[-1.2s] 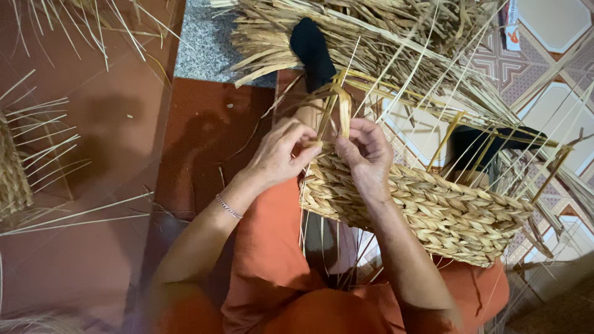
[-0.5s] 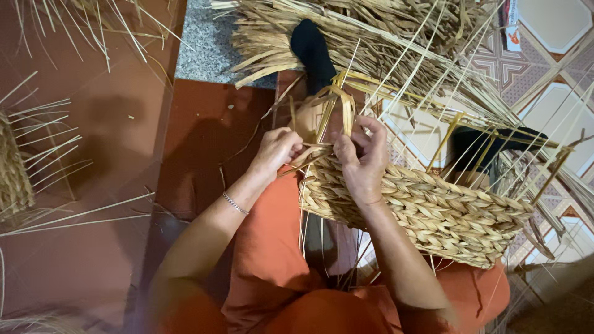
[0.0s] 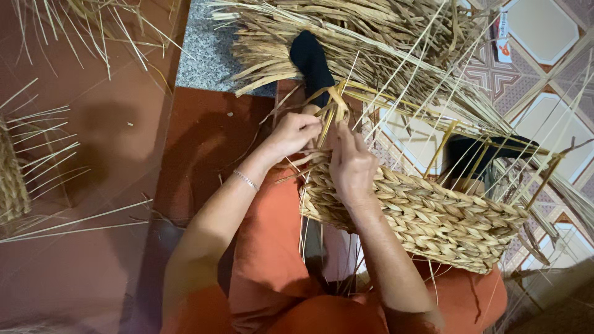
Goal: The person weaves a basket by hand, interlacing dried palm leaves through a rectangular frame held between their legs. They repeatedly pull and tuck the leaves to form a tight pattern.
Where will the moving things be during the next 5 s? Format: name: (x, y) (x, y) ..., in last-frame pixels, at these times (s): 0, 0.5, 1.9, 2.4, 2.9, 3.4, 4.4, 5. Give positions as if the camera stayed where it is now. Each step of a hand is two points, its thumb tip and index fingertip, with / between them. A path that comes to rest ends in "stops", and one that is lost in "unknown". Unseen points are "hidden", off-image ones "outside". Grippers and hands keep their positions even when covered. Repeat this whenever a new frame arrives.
dried palm leaf strip: (338, 108) (359, 126) (347, 194) (379, 178) (377, 183) (359, 192) (340, 198) (340, 198)
dried palm leaf strip: hidden hidden hidden hidden hidden hidden (345, 140) (352, 129)
left hand: (319, 133)/(325, 131) (326, 129)/(336, 118) (360, 252)/(364, 246) (314, 173)/(312, 132) (307, 146)/(305, 145) (312, 144)/(300, 134) (327, 145)/(330, 143) (330, 137)/(331, 126)
right hand: (338, 135)/(340, 122) (309, 145)/(327, 154) (346, 170)/(334, 185) (352, 169)/(354, 161) (356, 169)/(357, 173) (346, 181)/(347, 187) (342, 146)/(346, 134) (346, 145)/(342, 137)

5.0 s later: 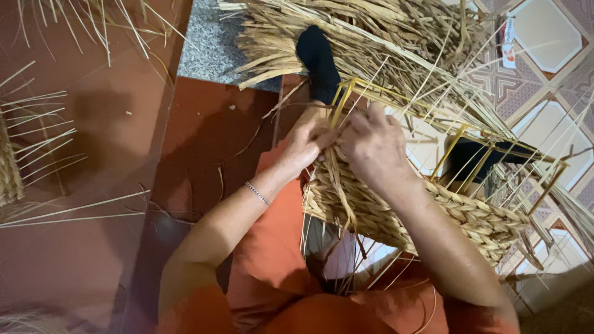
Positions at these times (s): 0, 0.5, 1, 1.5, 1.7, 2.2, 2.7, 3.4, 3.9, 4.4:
dried palm leaf strip: (342, 197) (342, 197) (342, 197) (342, 197) (343, 198) (426, 133) (407, 176) (365, 188) (365, 194) (366, 200)
dried palm leaf strip: (357, 130) (377, 150) (386, 194) (391, 187) (391, 187) hidden hidden (389, 187) (405, 161) (391, 183)
left hand: (335, 137)/(336, 125) (343, 139)/(336, 106) (335, 145)/(336, 145) (340, 143)/(339, 143) (341, 143)/(341, 142) (342, 165)/(348, 150) (346, 143)/(341, 143) (345, 139)/(356, 131) (347, 171)/(349, 159) (354, 148)/(354, 149)
right hand: (351, 146)/(349, 138) (389, 160)/(374, 153) (416, 221)/(413, 220) (409, 218)/(425, 207) (339, 203)/(348, 190) (403, 135)/(398, 130) (383, 159)/(385, 152) (378, 187)/(391, 181) (410, 158)/(402, 159) (397, 178)/(403, 177)

